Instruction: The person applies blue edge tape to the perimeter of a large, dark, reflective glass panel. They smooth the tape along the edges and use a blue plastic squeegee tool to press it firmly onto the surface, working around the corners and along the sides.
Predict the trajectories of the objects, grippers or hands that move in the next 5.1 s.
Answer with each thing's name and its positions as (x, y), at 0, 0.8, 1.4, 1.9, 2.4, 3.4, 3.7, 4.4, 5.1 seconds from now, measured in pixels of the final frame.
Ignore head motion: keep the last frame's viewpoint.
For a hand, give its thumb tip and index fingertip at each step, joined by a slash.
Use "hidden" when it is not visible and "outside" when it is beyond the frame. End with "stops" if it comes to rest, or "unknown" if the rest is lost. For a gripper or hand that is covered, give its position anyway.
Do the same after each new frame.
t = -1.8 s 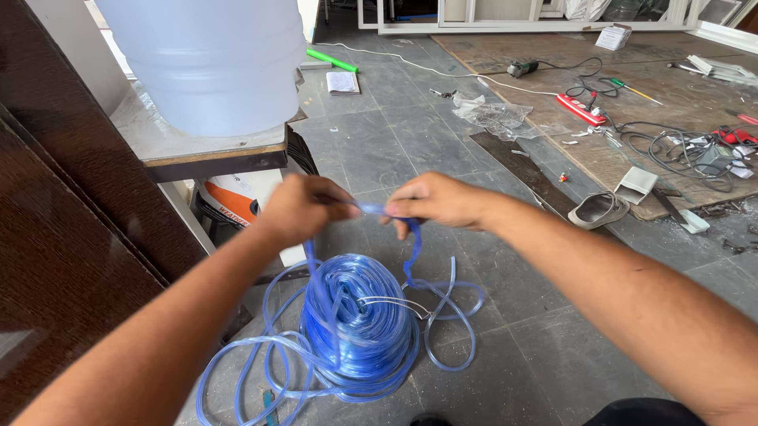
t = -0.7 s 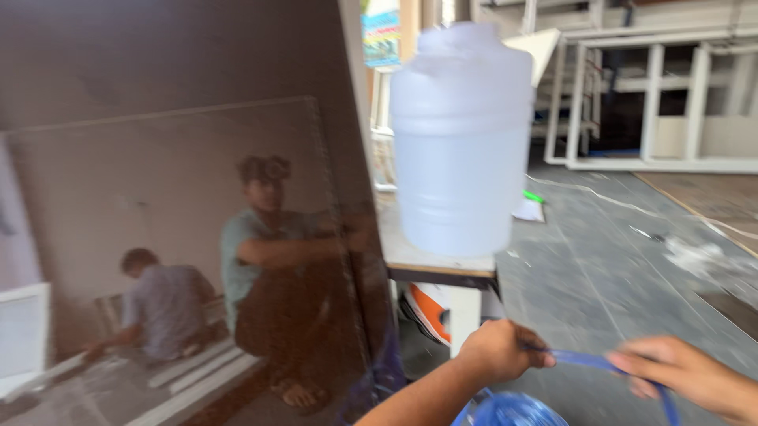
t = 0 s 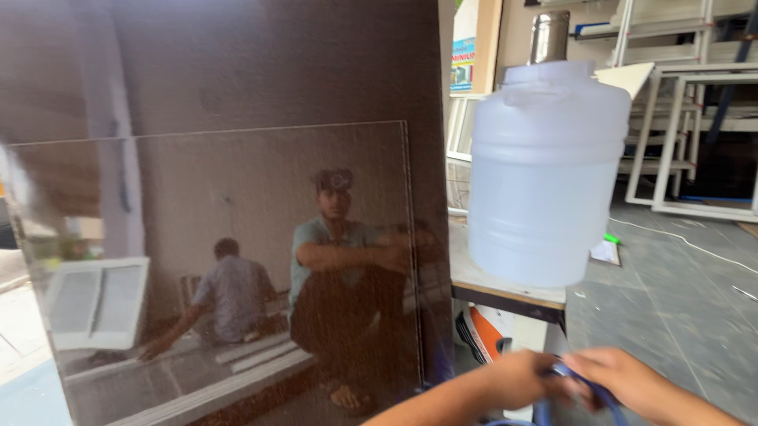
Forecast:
blue translucent edge tape: (571, 373) outside outside outside outside outside (601, 364) (448, 344) outside
left hand: (573, 391)/(562, 373) outside/(599, 386) (549, 384)/(539, 385) outside outside (564, 389)/(548, 347) (617, 372)/(588, 358) (465, 309)/(456, 300) outside
right hand: (568, 357)/(571, 385) outside outside outside outside outside (604, 333)/(594, 307) outside outside

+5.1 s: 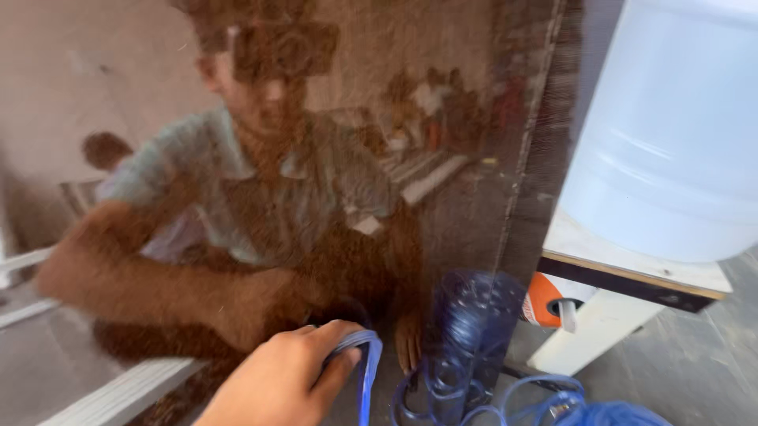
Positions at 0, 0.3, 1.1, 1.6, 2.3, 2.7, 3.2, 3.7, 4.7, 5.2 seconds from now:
blue translucent edge tape: (372, 361) (274, 282) (195, 220) (121, 102) hidden hidden hidden hidden hidden hidden
large reflective glass panel: (261, 201) (261, 201) (261, 201) (261, 201) outside outside outside outside outside outside
small flat blue plastic tool: outside outside (463, 237) (432, 117) hidden hidden hidden hidden hidden hidden
left hand: (354, 354)/(357, 336) (232, 270)/(235, 241) (94, 159)/(102, 112) (14, 4)/outside unknown
right hand: (438, 397)/(436, 387) (442, 399)/(441, 390) (490, 256)/(495, 251) (454, 140)/(473, 138) unknown

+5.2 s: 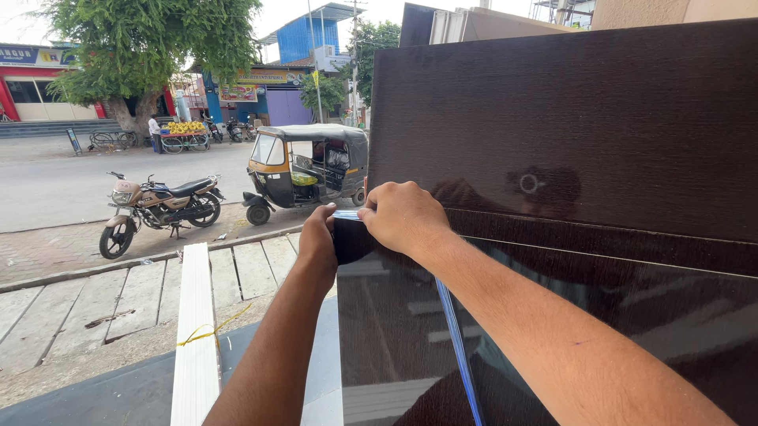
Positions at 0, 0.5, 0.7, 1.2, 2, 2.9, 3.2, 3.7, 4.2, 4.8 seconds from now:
blue translucent edge tape: (349, 215) (351, 218) (350, 219) (353, 219) (354, 221) (368, 220) (372, 222) (372, 227) (361, 221) (361, 223)
large reflective glass panel: (545, 337) (550, 342) (551, 340) (553, 343) (551, 349) (553, 353) (545, 352) (547, 353) (537, 336) (538, 338)
left hand: (329, 207)/(355, 218) (330, 207)/(349, 220) (328, 207)/(346, 223) (329, 208)/(358, 210) (317, 220)/(345, 217) (361, 253)/(358, 214) (348, 261)/(354, 216) (341, 270)/(358, 217) (319, 250)/(326, 204) (343, 231)/(350, 209)
right hand: (361, 213)/(372, 213) (363, 217)/(374, 215) (362, 218)/(373, 215) (360, 222)/(370, 215) (368, 216)/(364, 215) (373, 219)/(367, 212) (380, 219)/(377, 213) (384, 221)/(377, 217) stops

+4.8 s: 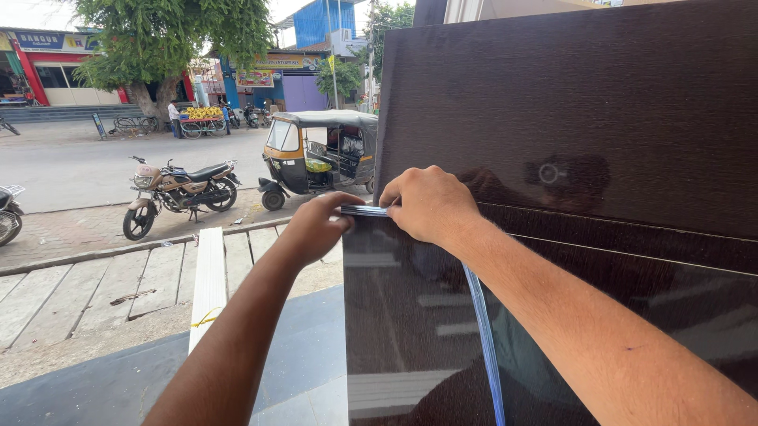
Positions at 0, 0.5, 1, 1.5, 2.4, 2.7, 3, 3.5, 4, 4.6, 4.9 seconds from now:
blue translucent edge tape: (370, 211) (399, 215) (417, 217) (422, 212) (454, 216) (453, 216) (467, 217) (467, 218) (490, 218) (537, 217) (552, 220)
large reflective glass panel: (545, 331) (571, 350) (585, 357) (599, 357) (595, 353) (591, 352) (591, 350) (593, 354) (606, 353) (620, 370) (591, 363)
left hand: (352, 218)/(359, 197) (389, 238)/(396, 203) (385, 255)/(401, 204) (397, 244)/(408, 210) (425, 252)/(424, 222) (432, 246)/(432, 219) (464, 250)/(455, 222) (458, 253)/(452, 217) (481, 241)/(474, 218) (473, 255)/(474, 228) (517, 260)/(499, 239)
right hand: (392, 212)/(386, 207) (405, 212)/(404, 203) (430, 217)/(431, 210) (439, 212)/(435, 207) (483, 217)/(475, 208) (481, 219)/(476, 210) (484, 216)/(480, 209) (487, 215)/(472, 211) (502, 218)/(485, 212) (595, 210)/(579, 203) (583, 218)/(571, 211)

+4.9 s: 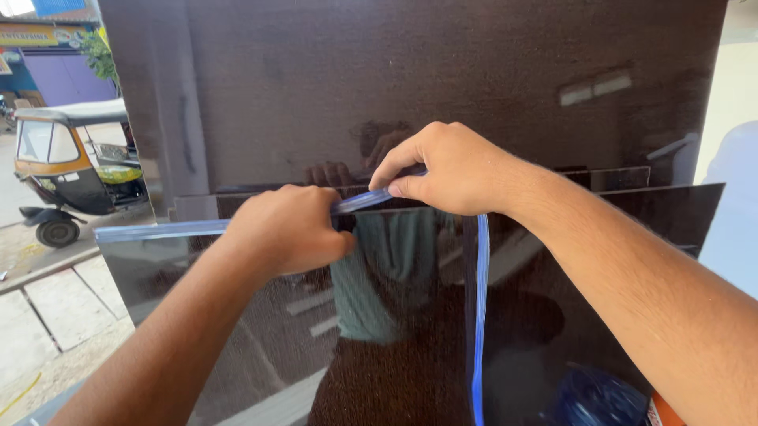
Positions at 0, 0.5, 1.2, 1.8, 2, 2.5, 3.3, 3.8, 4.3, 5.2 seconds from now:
blue translucent edge tape: (361, 201) (355, 218) (345, 240) (395, 232) (415, 233) (455, 220) (475, 220) (502, 220) (532, 217) (533, 218)
large reflective glass panel: (415, 325) (448, 332) (459, 360) (419, 388) (413, 373) (402, 356) (392, 352) (396, 357) (382, 362) (369, 362)
left hand: (338, 248)/(322, 230) (338, 254)/(334, 221) (323, 283)/(311, 256) (375, 275)/(375, 235) (373, 279)/(374, 224) (417, 272)/(401, 249) (467, 261)/(446, 236) (496, 284)/(444, 262) (534, 267)/(503, 231) (533, 273)/(499, 237)
right hand: (382, 195)/(374, 190) (381, 217)/(371, 208) (380, 240)/(372, 230) (418, 236)/(414, 223) (459, 233)/(451, 220) (504, 216)/(496, 204) (499, 220)/(492, 213) (548, 208)/(537, 197) (548, 219)/(540, 206) (561, 221)/(550, 206)

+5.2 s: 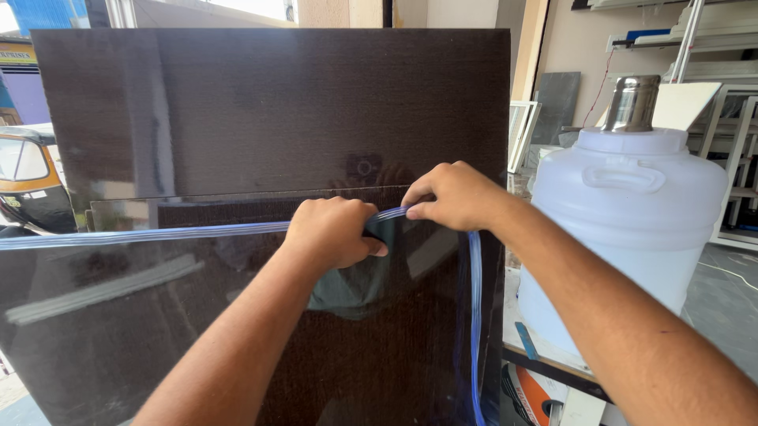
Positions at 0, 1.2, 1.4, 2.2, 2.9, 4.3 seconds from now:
blue translucent edge tape: (391, 214) (315, 226) (297, 216) (310, 221) (335, 212) (375, 209)
large reflective glass panel: (255, 331) (295, 353) (286, 348) (174, 337) (182, 327) (182, 343)
left hand: (388, 255)/(368, 230) (219, 281)/(213, 249) (198, 269)/(193, 238) (319, 252)/(299, 229) (327, 260)/(303, 230) (392, 249)/(355, 223)
right hand: (409, 215)/(407, 206) (399, 214)/(400, 207) (387, 208)/(388, 203) (308, 224)/(317, 219) (363, 202)/(366, 192) (400, 208)/(393, 200)

